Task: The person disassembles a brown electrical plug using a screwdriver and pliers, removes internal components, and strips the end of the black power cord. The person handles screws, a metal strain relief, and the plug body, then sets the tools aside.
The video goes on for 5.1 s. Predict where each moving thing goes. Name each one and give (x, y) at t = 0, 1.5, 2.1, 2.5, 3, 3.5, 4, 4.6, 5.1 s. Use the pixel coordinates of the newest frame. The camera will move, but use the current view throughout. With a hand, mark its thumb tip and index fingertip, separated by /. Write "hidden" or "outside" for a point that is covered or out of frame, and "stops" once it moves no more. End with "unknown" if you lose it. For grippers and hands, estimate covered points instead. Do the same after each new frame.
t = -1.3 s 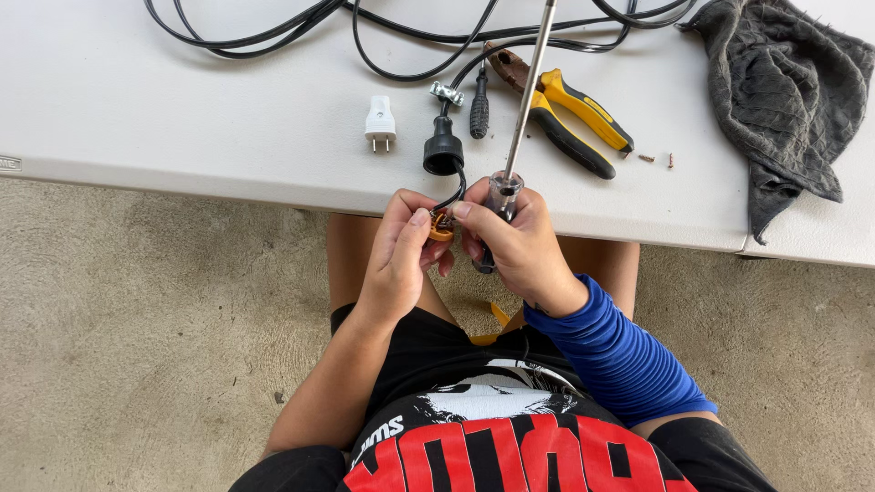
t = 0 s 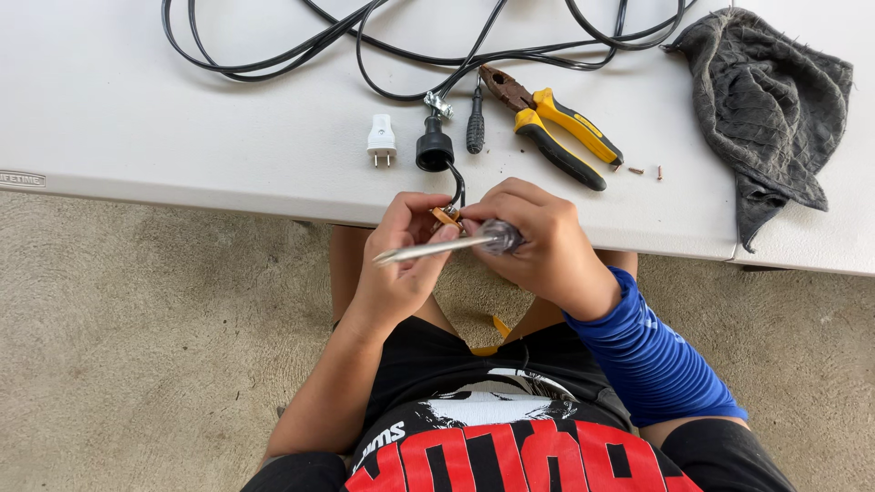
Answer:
large clear-handled screwdriver: (479, 241) (536, 276) (550, 272) (555, 266) (555, 248) (554, 245) (549, 254) (554, 243) (552, 244)
round orange-brown plug insert: (446, 220) (411, 219) (420, 225) stops
black power cord with plug housing: (435, 142) (426, 120) (432, 122) (431, 126) stops
left hand: (454, 233)/(450, 208) (423, 224)/(412, 200) (428, 227)/(420, 207) (429, 229)/(422, 211) (429, 229)/(416, 213) stops
right hand: (471, 238)/(468, 212) (566, 312)/(557, 271) (584, 285)/(562, 263) (583, 309)/(600, 224) (595, 292)/(616, 231) (598, 282)/(615, 230) (624, 270)/(603, 239) (586, 279)/(594, 207) (576, 279)/(591, 211)

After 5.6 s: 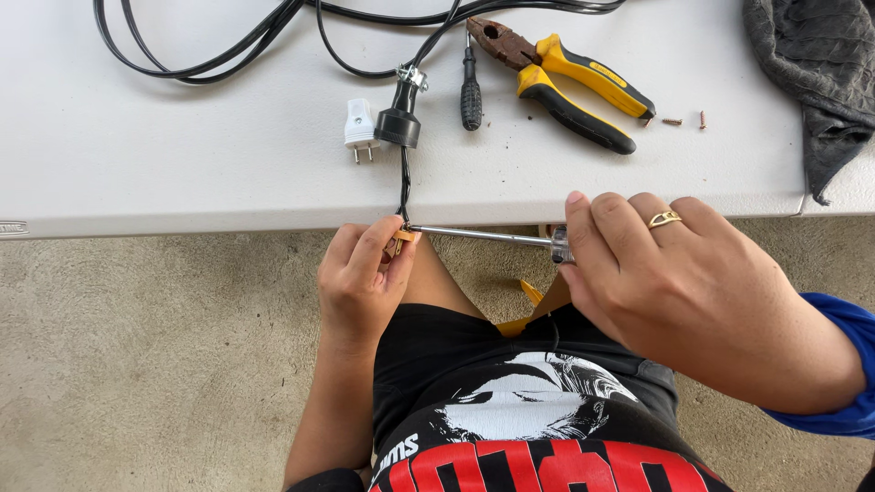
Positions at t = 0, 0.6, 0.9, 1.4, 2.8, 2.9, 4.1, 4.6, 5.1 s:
large clear-handled screwdriver: (552, 243) (550, 237) (550, 238) (560, 278) (536, 290) stops
round orange-brown plug insert: (403, 236) (400, 236) (390, 232) (384, 221) (382, 236) stops
black power cord with plug housing: (399, 119) (397, 117) (397, 116) (395, 125) (405, 133) (407, 134) (407, 136) (405, 132) (402, 129)
left hand: (414, 235)/(396, 218) (413, 234)/(392, 219) (413, 235)/(386, 218) (357, 224)/(390, 211) (374, 244)/(403, 226) (375, 244)/(405, 226) (385, 250)/(406, 229) (379, 248)/(404, 227) (378, 244)/(401, 231)
right hand: (585, 272)/(591, 199) (600, 256)/(588, 198) (612, 268)/(581, 221) (591, 317)/(574, 261) (561, 317)/(551, 279) (558, 317)/(548, 279) (542, 338)/(549, 281) (540, 334)/(544, 277) (549, 314)/(544, 274)

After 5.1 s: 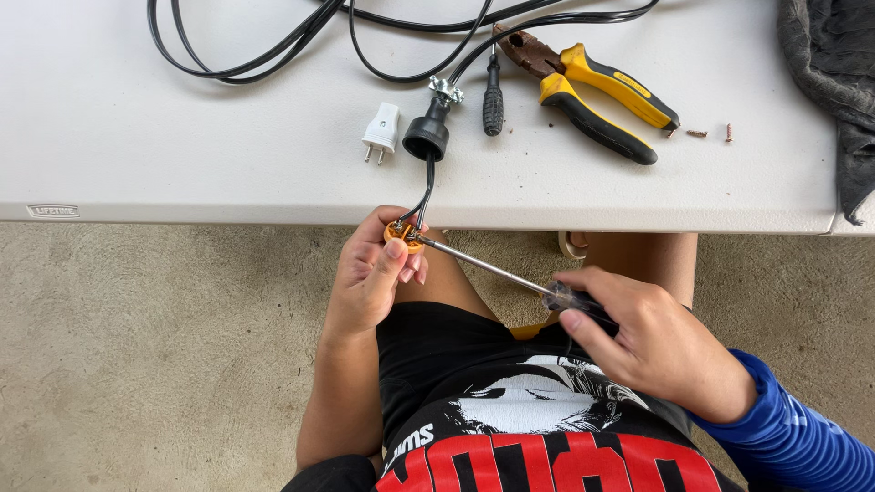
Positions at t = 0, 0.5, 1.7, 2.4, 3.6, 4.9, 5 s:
large clear-handled screwdriver: (548, 292) (549, 287) (569, 270) (489, 206) (442, 221) (459, 221) (454, 228)
round orange-brown plug insert: (402, 236) (400, 234) (412, 233) (452, 238) (426, 232) (432, 248) (436, 249)
left hand: (399, 242)/(421, 230) (394, 240)/(419, 226) (391, 233)/(424, 222) (461, 251)/(472, 207) (426, 236)/(438, 224) (451, 266)/(448, 231) (454, 268)/(452, 231)
right hand: (564, 316)/(561, 277) (561, 315)/(559, 269) (573, 298)/(585, 260) (472, 239)/(476, 242) (459, 244)/(447, 218) (464, 247)/(449, 219) (463, 256)/(433, 221)

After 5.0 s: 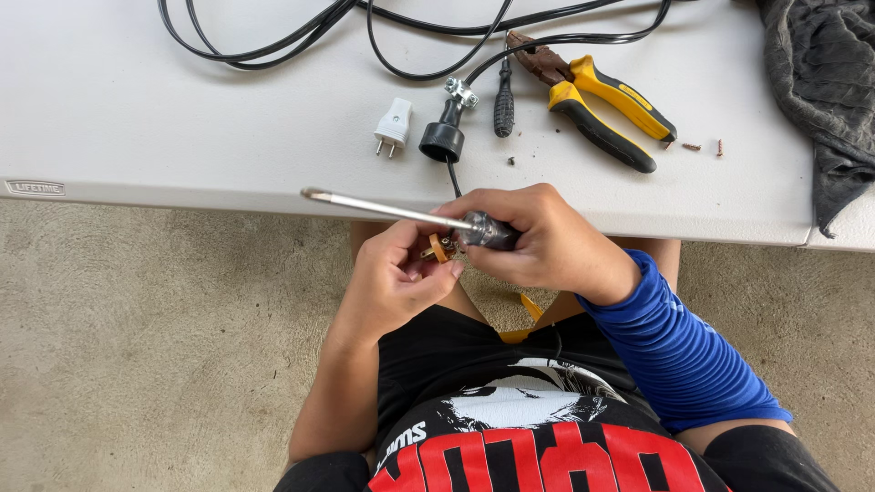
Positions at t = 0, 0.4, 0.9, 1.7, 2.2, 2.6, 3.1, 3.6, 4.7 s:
large clear-handled screwdriver: (462, 225) (507, 196) (605, 277) (588, 281) (580, 272) (565, 257) (568, 250) (569, 253) (591, 232)
round orange-brown plug insert: (439, 247) (435, 239) (418, 232) (436, 237) (427, 233) (415, 228) (411, 226) (411, 226) (418, 231)
black power cord with plug housing: (443, 137) (443, 134) (440, 131) (438, 122) (442, 121) (439, 115) (435, 113) (438, 113) (447, 132)
left hand: (457, 267)/(455, 231) (452, 252)/(436, 212) (436, 237)/(427, 202) (439, 240)/(440, 215) (437, 235)/(431, 216) (425, 227)/(417, 210) (422, 227)/(415, 208) (422, 227)/(415, 208) (439, 240)/(428, 219)
right hand: (469, 253)/(442, 218) (534, 264)/(528, 198) (675, 320)/(672, 264) (656, 308)/(650, 256) (651, 353)/(677, 207) (635, 320)/(648, 201) (626, 288)/(642, 175) (633, 298)/(632, 241) (629, 261)/(631, 207)

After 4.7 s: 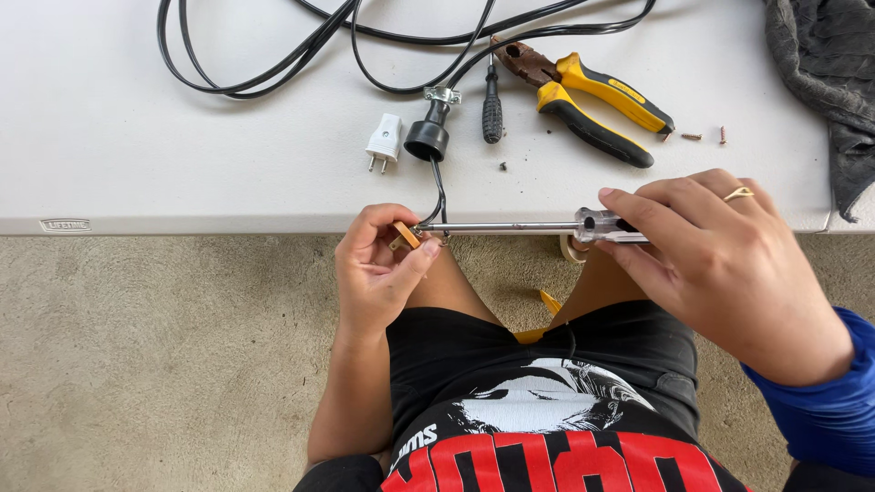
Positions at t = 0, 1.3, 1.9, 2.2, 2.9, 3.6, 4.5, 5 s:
large clear-handled screwdriver: (577, 225) (444, 199) (482, 171) (478, 178) (457, 198) (455, 206) (437, 222) (509, 201)
round orange-brown plug insert: (407, 235) (420, 234) (404, 225) (407, 235) (410, 255) (405, 255) (407, 253) (356, 246)
black power cord with plug housing: (428, 135) (414, 142) (415, 141) (415, 142) (413, 140) (413, 137) (412, 139) (409, 132)
left hand: (429, 242)/(416, 222) (449, 234)/(424, 216) (411, 235)/(421, 211) (429, 233)/(434, 233) (445, 239)/(435, 239) (439, 237)/(426, 238) (437, 237)/(424, 231) (382, 227)/(381, 225)
right hand: (619, 253)/(615, 198) (446, 242)/(450, 233) (464, 221)/(463, 215) (459, 226)/(456, 222) (444, 239)/(448, 228) (441, 241)/(440, 228) (443, 249)/(441, 226) (482, 232)/(482, 225)

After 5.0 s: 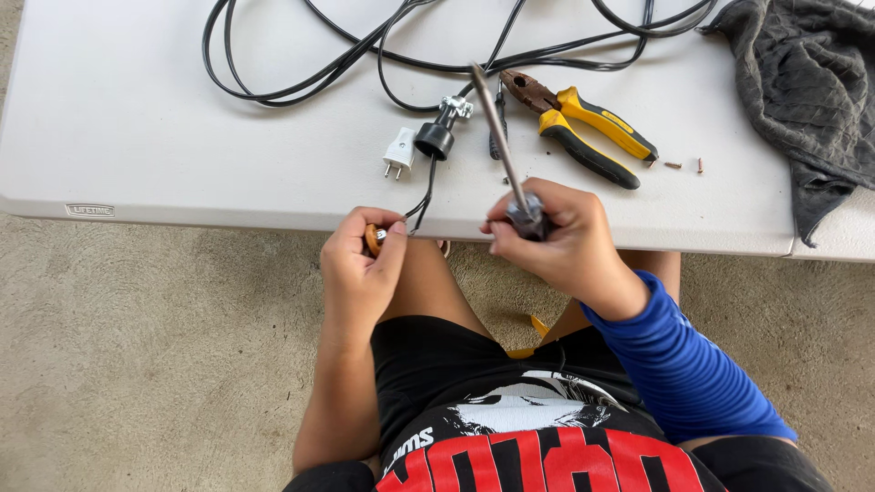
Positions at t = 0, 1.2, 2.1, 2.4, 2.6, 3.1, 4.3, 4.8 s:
large clear-handled screwdriver: (521, 202) (584, 263) (538, 228) (537, 233) (536, 238) (533, 228) (528, 208) (533, 207)
round orange-brown plug insert: (375, 239) (478, 273) (497, 263) (497, 266) (497, 273) (492, 258) stops
black power cord with plug housing: (436, 135) (398, 185) stops
left hand: (400, 222)/(399, 221) (467, 275)/(485, 254) (497, 273)/(512, 249) (497, 277)/(514, 256) (497, 283)/(516, 262) (495, 271)/(510, 247) (488, 266)/(496, 227) (492, 270)/(509, 231)
right hand: (494, 230)/(495, 223) (535, 285)/(532, 272) (515, 267)/(515, 268) (518, 271)/(514, 266) (515, 276)/(510, 266) (514, 260)/(513, 265) (505, 247)/(510, 244) (506, 253)/(520, 247)

